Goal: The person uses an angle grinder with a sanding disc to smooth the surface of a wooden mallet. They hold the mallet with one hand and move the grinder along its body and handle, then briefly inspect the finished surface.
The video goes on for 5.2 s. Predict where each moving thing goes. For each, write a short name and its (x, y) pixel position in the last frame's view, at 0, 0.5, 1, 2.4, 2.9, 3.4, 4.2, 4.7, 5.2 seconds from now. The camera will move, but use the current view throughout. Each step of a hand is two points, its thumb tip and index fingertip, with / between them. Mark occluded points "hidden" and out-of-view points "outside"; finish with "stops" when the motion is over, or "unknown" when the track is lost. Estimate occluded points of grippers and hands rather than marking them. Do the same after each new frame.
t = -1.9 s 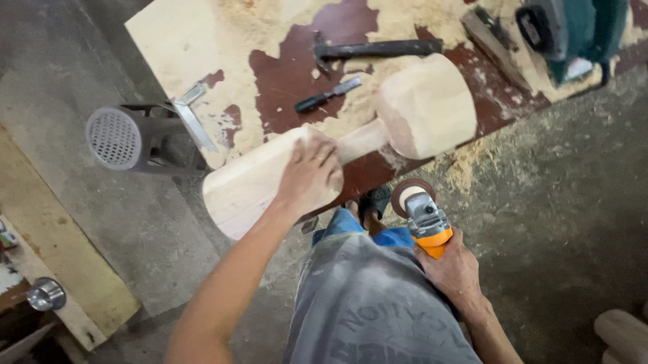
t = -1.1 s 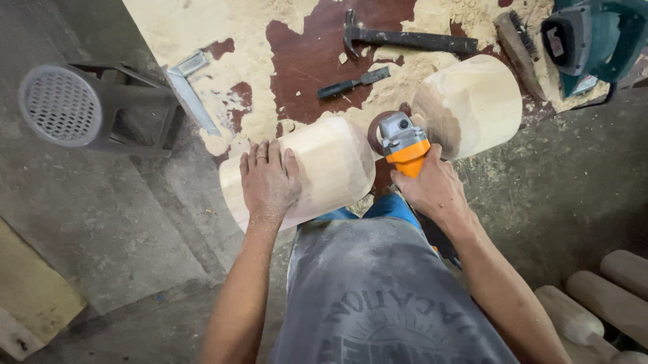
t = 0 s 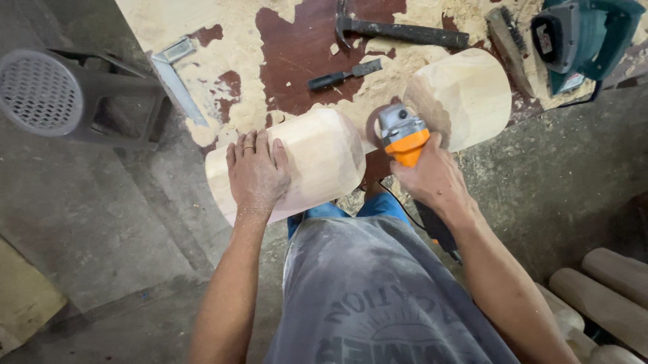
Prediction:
orange and black angle grinder: (412, 157) (405, 146) (409, 143) (412, 123) (417, 140) (412, 156) (413, 168) (408, 172) (404, 174)
right hand: (396, 162)/(433, 144) (389, 156)/(427, 129) (393, 153)/(439, 116) (396, 133)/(419, 124) (399, 152)/(420, 132) (393, 163)/(433, 142) (395, 173)/(431, 155) (395, 178)/(429, 161) (389, 180)/(425, 166)

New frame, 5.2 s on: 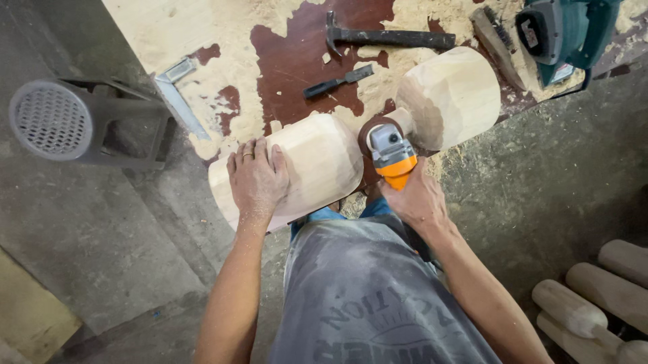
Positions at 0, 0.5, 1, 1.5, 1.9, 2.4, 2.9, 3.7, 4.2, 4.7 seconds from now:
orange and black angle grinder: (399, 175) (404, 179) (414, 165) (415, 153) (530, 175) (546, 177) (465, 179) (399, 184) (398, 182) (396, 179)
left hand: (276, 150)/(260, 139) (275, 150)/(259, 139) (276, 150)/(258, 139) (277, 151)/(260, 140) (386, 161)/(380, 128) (390, 149)/(381, 118) (421, 203)/(421, 202) (408, 196)/(408, 194) (405, 197)/(406, 187) (403, 194)/(403, 182)
right hand: (385, 182)/(419, 166) (388, 186)/(418, 168) (395, 172)/(430, 156) (397, 163)/(421, 142) (516, 169)/(520, 157) (528, 177)/(531, 158) (446, 188)/(465, 166) (388, 199)/(412, 180) (386, 196)/(410, 176) (384, 195)/(408, 175)

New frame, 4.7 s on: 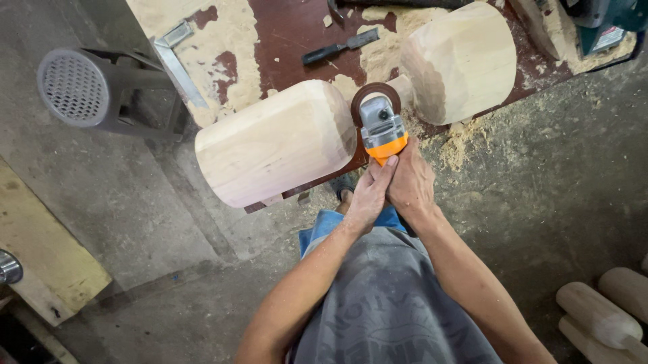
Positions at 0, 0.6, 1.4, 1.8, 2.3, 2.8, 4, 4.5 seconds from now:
orange and black angle grinder: (387, 147) (399, 147) (395, 134) (398, 132) (444, 194) (478, 228) (408, 128) (393, 119)
left hand: (391, 162)/(397, 152) (403, 162)/(402, 150) (400, 148)/(404, 152) (402, 141)/(407, 136) (359, 157)/(353, 149) (376, 110)/(378, 84) (408, 140)/(403, 136) (390, 129)/(409, 136)
right hand: (371, 162)/(401, 143) (380, 157)/(412, 144) (381, 149)/(414, 133) (383, 145)/(419, 129) (420, 199)/(455, 185) (456, 231)/(484, 224) (386, 140)/(420, 121) (369, 130)/(411, 120)

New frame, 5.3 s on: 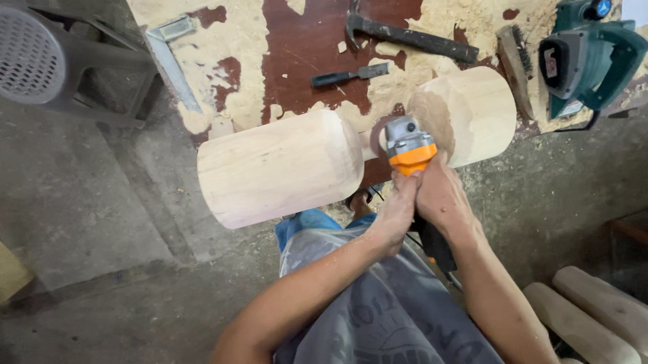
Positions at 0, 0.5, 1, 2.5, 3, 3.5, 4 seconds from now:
orange and black angle grinder: (415, 166) (410, 159) (413, 146) (407, 170) (405, 171) (413, 184) (406, 175)
left hand: (414, 175)/(425, 172) (411, 164)/(424, 166) (411, 150)/(425, 160) (409, 185)/(408, 172) (403, 187)/(408, 177) (415, 200)/(407, 183) (401, 187)/(404, 174)
right hand: (396, 173)/(434, 163) (391, 168)/(427, 152) (395, 159)/(416, 149) (397, 182)/(426, 175) (392, 184)/(428, 168) (412, 188)/(428, 183) (406, 181)/(427, 171)

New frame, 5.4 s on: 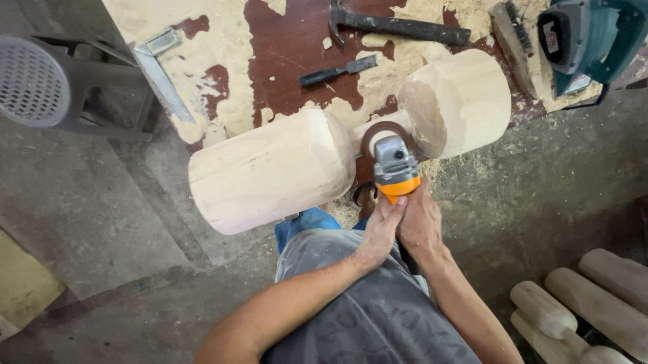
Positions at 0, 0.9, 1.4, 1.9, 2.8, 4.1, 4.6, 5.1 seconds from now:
orange and black angle grinder: (399, 185) (395, 192) (402, 182) (396, 172) (393, 153) (397, 194) (402, 201) (397, 194)
left hand: (402, 200)/(404, 181) (401, 205)/(405, 190) (400, 195)/(398, 185) (397, 182)/(398, 174) (390, 159)/(397, 179) (402, 209)/(405, 196) (406, 221)/(403, 207) (402, 210)/(400, 197)
right hand: (388, 192)/(412, 180) (384, 207)/(415, 193) (387, 193)/(417, 185) (386, 179)/(414, 170) (372, 163)/(409, 151) (379, 208)/(412, 192) (382, 213)/(413, 201) (380, 207)/(409, 191)

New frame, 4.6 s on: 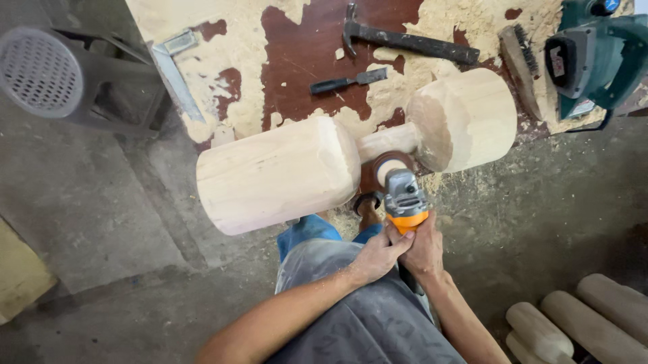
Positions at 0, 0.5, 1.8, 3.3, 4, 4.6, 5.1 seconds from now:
orange and black angle grinder: (407, 213) (402, 206) (400, 198) (401, 211) (392, 186) (394, 204) (415, 227)
left hand: (411, 233)/(408, 219) (407, 222)/(405, 210) (404, 212)/(400, 201) (404, 230)/(397, 211) (395, 202)/(395, 200) (398, 223)/(397, 209) (421, 265)/(404, 240)
right hand: (387, 225)/(418, 215) (385, 218)/(414, 205) (385, 210)/(414, 196) (381, 217)/(412, 206) (376, 198)/(413, 185) (377, 214)/(414, 201) (396, 233)/(422, 223)

